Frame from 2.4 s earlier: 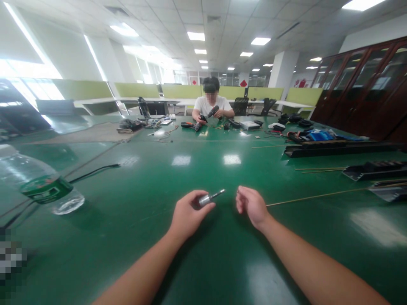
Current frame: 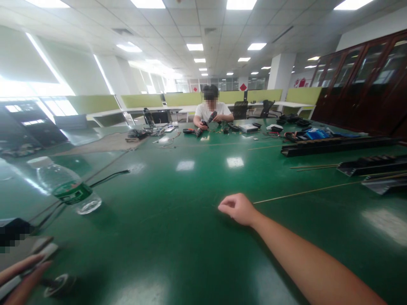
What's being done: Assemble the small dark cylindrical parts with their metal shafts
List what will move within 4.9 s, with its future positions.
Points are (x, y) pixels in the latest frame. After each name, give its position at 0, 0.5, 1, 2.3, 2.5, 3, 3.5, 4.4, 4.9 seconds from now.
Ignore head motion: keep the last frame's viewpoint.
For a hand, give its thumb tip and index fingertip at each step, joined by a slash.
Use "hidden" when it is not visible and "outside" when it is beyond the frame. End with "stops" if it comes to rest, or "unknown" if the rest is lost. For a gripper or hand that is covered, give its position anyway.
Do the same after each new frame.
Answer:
dark cylindrical rotor with metal shaft: (60, 286) (108, 252) (138, 232) (213, 206) stops
right hand: (219, 208)/(219, 211) (219, 208)/(219, 211) (219, 209)/(219, 210) (221, 211)/(219, 203) stops

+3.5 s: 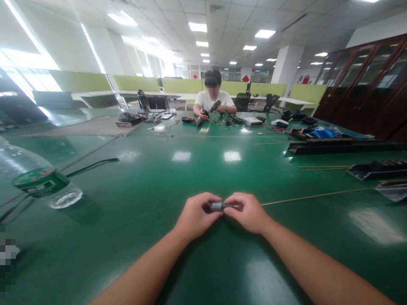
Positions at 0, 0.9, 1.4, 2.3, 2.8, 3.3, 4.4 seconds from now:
dark cylindrical rotor with metal shaft: (217, 207) (216, 205) (215, 205) (212, 201) (210, 199) (208, 197) (202, 199)
small metal ring: (225, 206) (225, 205) (224, 204) (230, 201) (230, 198) (229, 198) (233, 209)
left hand: (220, 211)/(221, 204) (220, 211)/(221, 202) (220, 210)/(220, 200) (217, 206)/(217, 197) (216, 204)/(214, 195) (212, 202)/(211, 193) (207, 200)/(203, 193)
right hand: (226, 210)/(223, 207) (226, 209)/(225, 208) (226, 207)/(225, 206) (227, 204)/(227, 202) (228, 202)/(228, 199) (228, 201)/(229, 200) (229, 210)/(230, 213)

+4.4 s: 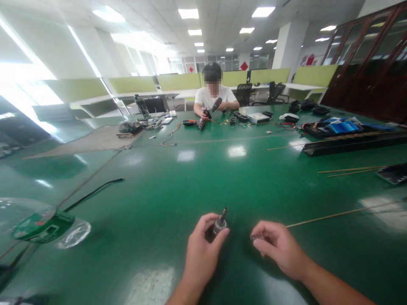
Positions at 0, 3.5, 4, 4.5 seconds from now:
right hand: (252, 241)/(253, 241) (236, 240)/(233, 235) stops

